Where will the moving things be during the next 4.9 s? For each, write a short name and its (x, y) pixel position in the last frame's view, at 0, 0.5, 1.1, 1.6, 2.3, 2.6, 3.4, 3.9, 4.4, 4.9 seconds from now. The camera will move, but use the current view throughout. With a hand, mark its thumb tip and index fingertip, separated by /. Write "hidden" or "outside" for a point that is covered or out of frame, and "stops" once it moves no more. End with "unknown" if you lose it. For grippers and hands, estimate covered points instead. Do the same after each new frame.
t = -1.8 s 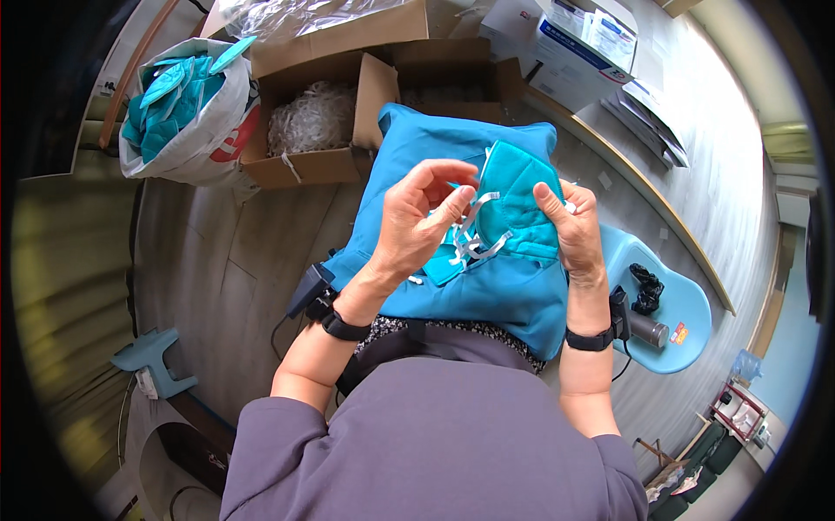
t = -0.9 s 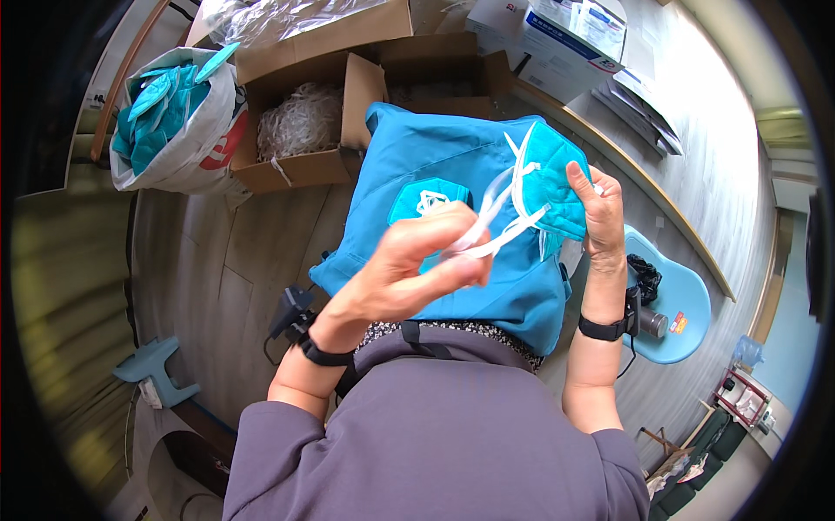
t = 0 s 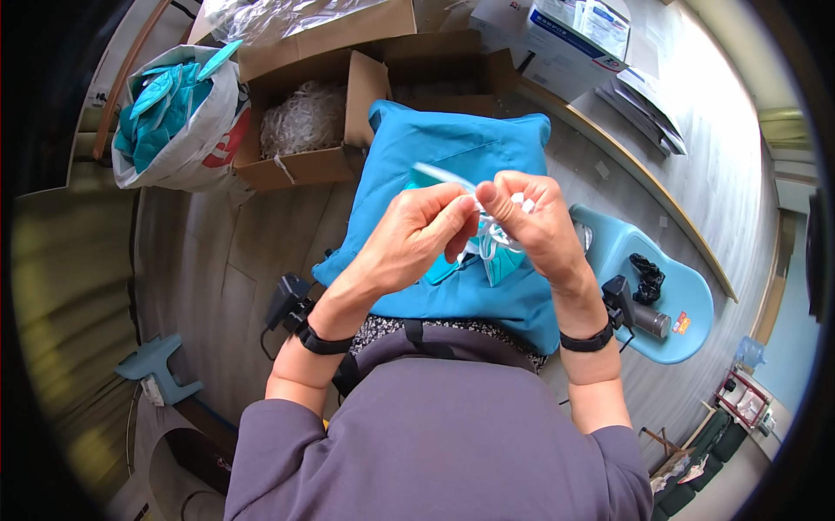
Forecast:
bunch of teal face masks: (502, 258) (527, 169) (545, 141) (525, 179) (541, 223) (542, 225) (539, 220) (518, 237) (504, 249) (508, 249)
teal face mask: (446, 180) (470, 181) (523, 249) (518, 219) hidden hidden hidden hidden hidden hidden
teal face mask: (422, 203) (422, 203) (422, 203) (422, 203) (495, 135) (502, 134) (521, 125) (484, 175) (456, 165) (465, 172)
left hand: (473, 196)/(469, 231) (490, 217)/(490, 246) (482, 238)/(503, 246) (396, 195)/(396, 220) (424, 154)/(417, 139) (469, 162)/(459, 150) (478, 221)/(478, 240) (451, 178)/(457, 209) (470, 195)/(480, 229) (465, 194)/(469, 228)
right hand: (475, 196)/(503, 222) (542, 134)/(550, 151) (535, 145)/(554, 178) (577, 166)/(582, 185) (544, 179)/(543, 172) (555, 167)/(546, 164) (567, 145)/(559, 166) (518, 160)/(519, 143) (476, 183)/(456, 200) (476, 211)/(480, 218)

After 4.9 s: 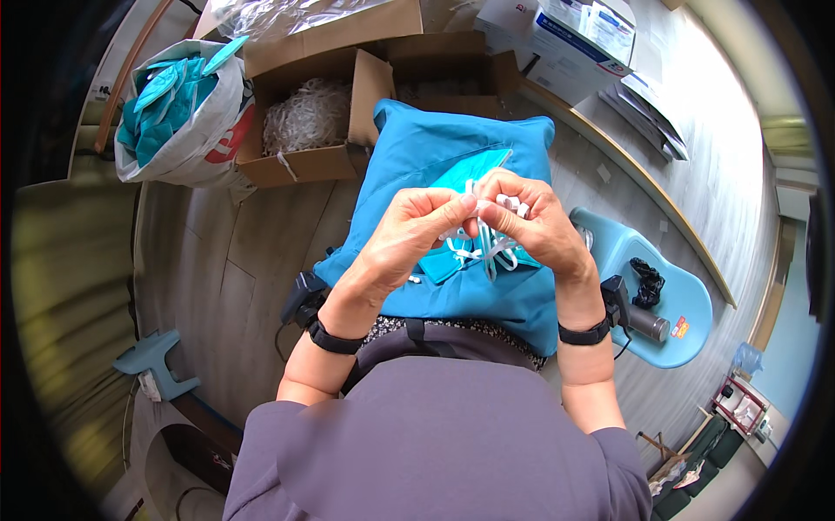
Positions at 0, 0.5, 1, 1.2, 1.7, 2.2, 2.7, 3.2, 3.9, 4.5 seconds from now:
bunch of teal face masks: (511, 250) (513, 236) (505, 177) (483, 171) (505, 175) (536, 165) (489, 245) (524, 232) (529, 205) (487, 172)
teal face mask: (472, 172) (467, 176) (478, 187) (438, 190) (484, 176) (520, 166) hidden hidden hidden hidden
teal face mask: (441, 260) (441, 260) (441, 260) (441, 260) (441, 260) (441, 260) (448, 169) (471, 155) (495, 128) (440, 167)
left hand: (470, 194)/(472, 228) (489, 198)/(487, 233) (436, 252)/(433, 286) (435, 221)/(450, 241) (399, 211)/(407, 237) (424, 235)/(407, 244) (420, 181)/(426, 187) (448, 175)/(447, 177) (320, 212)/(348, 234) (442, 208)/(451, 235)
right hand: (480, 212)/(484, 218) (501, 149)/(517, 170) (521, 135)/(531, 153) (491, 151)/(514, 178) (541, 147)/(556, 185) (550, 159)/(563, 168) (487, 208)/(509, 224) (533, 185)/(543, 211) (564, 149)/(571, 178) (449, 216)/(433, 192)

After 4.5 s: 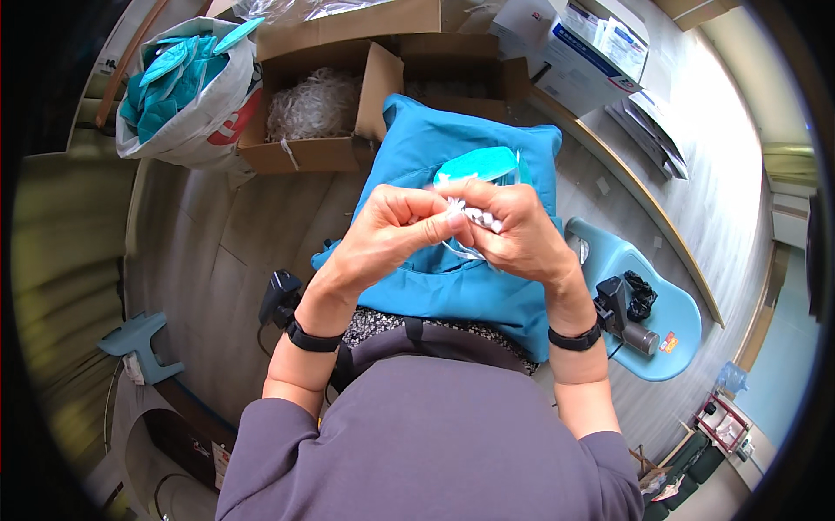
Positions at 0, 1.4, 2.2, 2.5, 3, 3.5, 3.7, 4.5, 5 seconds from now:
bunch of teal face masks: (502, 176) (527, 192) (535, 169) (533, 165) (519, 173) (492, 235) (503, 241) (541, 262) (541, 262)
teal face mask: (476, 167) (467, 187) (503, 153) (503, 150) (507, 162) (466, 206) (478, 214) (503, 166) (511, 193)
small white clips: hidden hidden (423, 159) (453, 69) hidden hidden hidden hidden hidden
left hand: (458, 208)/(463, 235) (477, 225)/(506, 220) (428, 137)/(439, 143) (454, 43)/(429, 50) (426, 179)/(430, 189) (417, 191)/(400, 182) (438, 201)/(426, 193) (492, 190)/(474, 182) (492, 205)/(477, 211)
right hand: (461, 216)/(448, 192) (575, 166)/(555, 179) (570, 164)/(552, 174) (563, 169)/(544, 181) (540, 208)/(510, 223) (447, 313)/(441, 300) (447, 327)/(445, 308) (486, 220)/(490, 212) (494, 210)/(500, 220)

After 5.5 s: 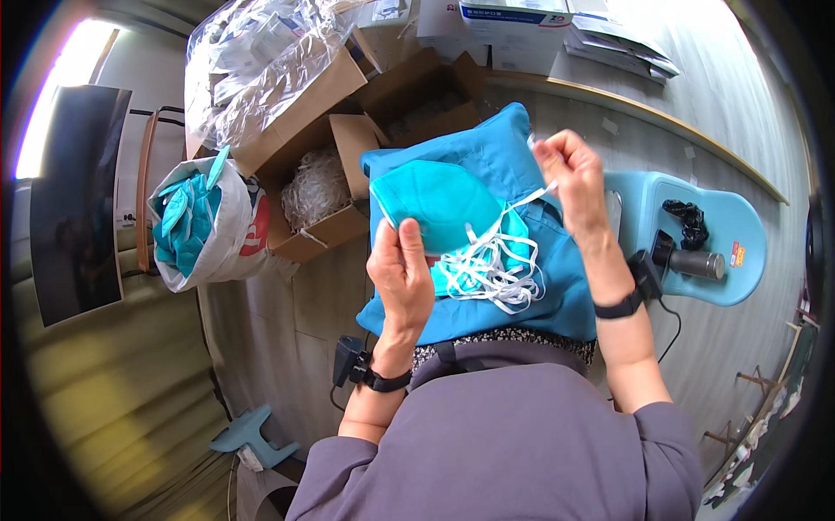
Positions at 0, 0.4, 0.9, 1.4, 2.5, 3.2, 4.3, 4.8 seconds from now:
teal face mask: (434, 206) (423, 181) (436, 204) (457, 185) (426, 188) (383, 210) (452, 314) (439, 335)
loose white elastic straps: (532, 195) (476, 236) (525, 170) (484, 211) (476, 201) (474, 160) (452, 197) (515, 130)
left hand: (412, 222)/(425, 224) (444, 211)/(428, 198) (444, 235)/(442, 221) (452, 214)/(432, 198) (451, 219)/(452, 210) (404, 252)/(392, 233) (462, 235)/(458, 233) (435, 254)/(440, 259)
right hand: (534, 144)/(540, 162) (465, 212)/(468, 217) (518, 139)/(522, 146) (467, 207)/(475, 214) (464, 212)/(470, 207) (477, 144)/(483, 152) (453, 219)/(450, 214) (542, 124)/(538, 116)

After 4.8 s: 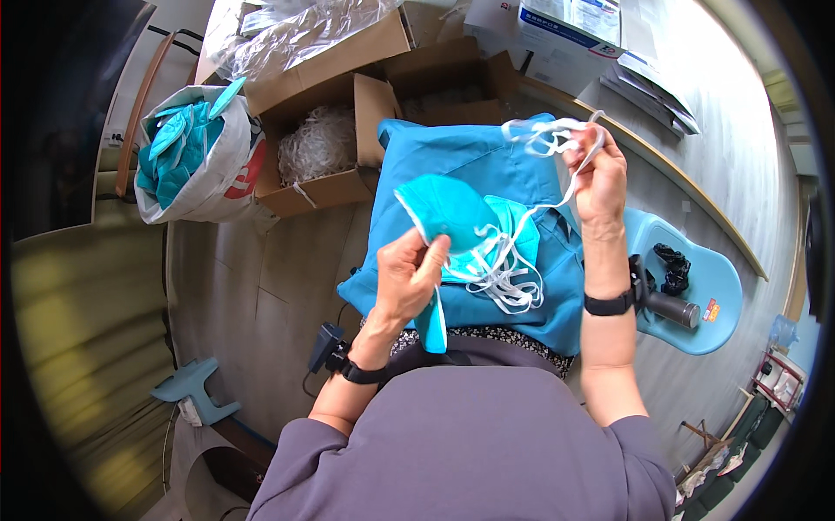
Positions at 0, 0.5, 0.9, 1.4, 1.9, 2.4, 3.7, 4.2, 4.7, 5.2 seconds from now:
teal face mask: hidden hidden hidden hidden hidden hidden hidden (445, 214) (439, 197) (448, 200)
teal face mask: (446, 212) (413, 195) (375, 209) (455, 205) (444, 174) (421, 173) (365, 257) (428, 296) (462, 278) (466, 283)
teal face mask: (432, 322) (429, 303) (389, 328) (395, 315) (427, 306) (417, 300) (365, 292) (397, 326) (453, 310) (450, 310)
loose white elastic straps: (551, 138) (476, 200) (488, 175) (459, 175) stops
left hand: (446, 237)/(448, 243) (433, 220)/(427, 203) (392, 234)/(390, 226) (429, 228)/(419, 218) (443, 218)/(426, 228) (411, 205)/(410, 217) (342, 217)/(348, 235) (428, 245)/(416, 256) (465, 225)/(445, 212) (446, 218)/(439, 217)
right hand: (579, 141)/(579, 132) (449, 230)/(453, 222) (510, 196)/(499, 191) (479, 201)/(476, 189) (448, 218)/(457, 203) (486, 192)/(486, 186) (483, 236)/(484, 228) (476, 231)/(476, 223) (466, 225)/(459, 207) (460, 227)/(469, 219)

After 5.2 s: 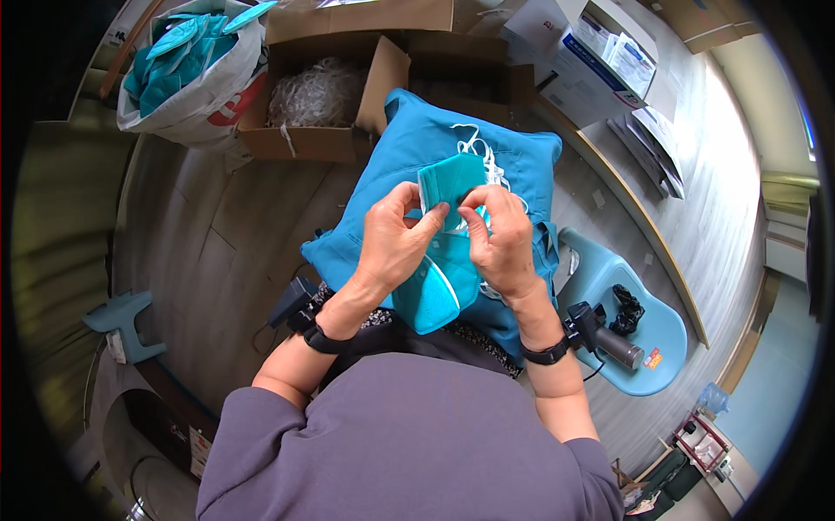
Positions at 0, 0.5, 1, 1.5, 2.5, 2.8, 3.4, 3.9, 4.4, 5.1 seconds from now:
teal face mask: (451, 186) (449, 183) (451, 209) (419, 167) (458, 207) (451, 179) (429, 177) (430, 190) (321, 241) (402, 273)
teal face mask: (446, 274) (447, 274) (454, 290) (443, 275) (406, 291) (429, 283) (420, 271) (425, 277) (325, 259) (392, 289)
teal face mask: (424, 297) (424, 294) (417, 315) (414, 299) (373, 303) (394, 295) (397, 288) (407, 293) (324, 273) (364, 304)
left hand: (444, 203)/(436, 200) (448, 210)/(432, 211) (445, 228)/(439, 228) (429, 198)/(430, 185) (428, 220)/(416, 205) (430, 203)/(423, 210) (405, 192)/(404, 193) (389, 191)/(388, 187) (309, 192)/(317, 203) (412, 240)/(400, 228)
right hand: (456, 216)/(469, 210) (456, 219)/(464, 216) (493, 192)/(492, 190) (445, 221)/(460, 211) (483, 195)/(481, 180) (455, 202)/(467, 188) (473, 201)/(480, 190) (501, 190)/(502, 194) (460, 244)/(473, 227) (484, 213)/(485, 204)

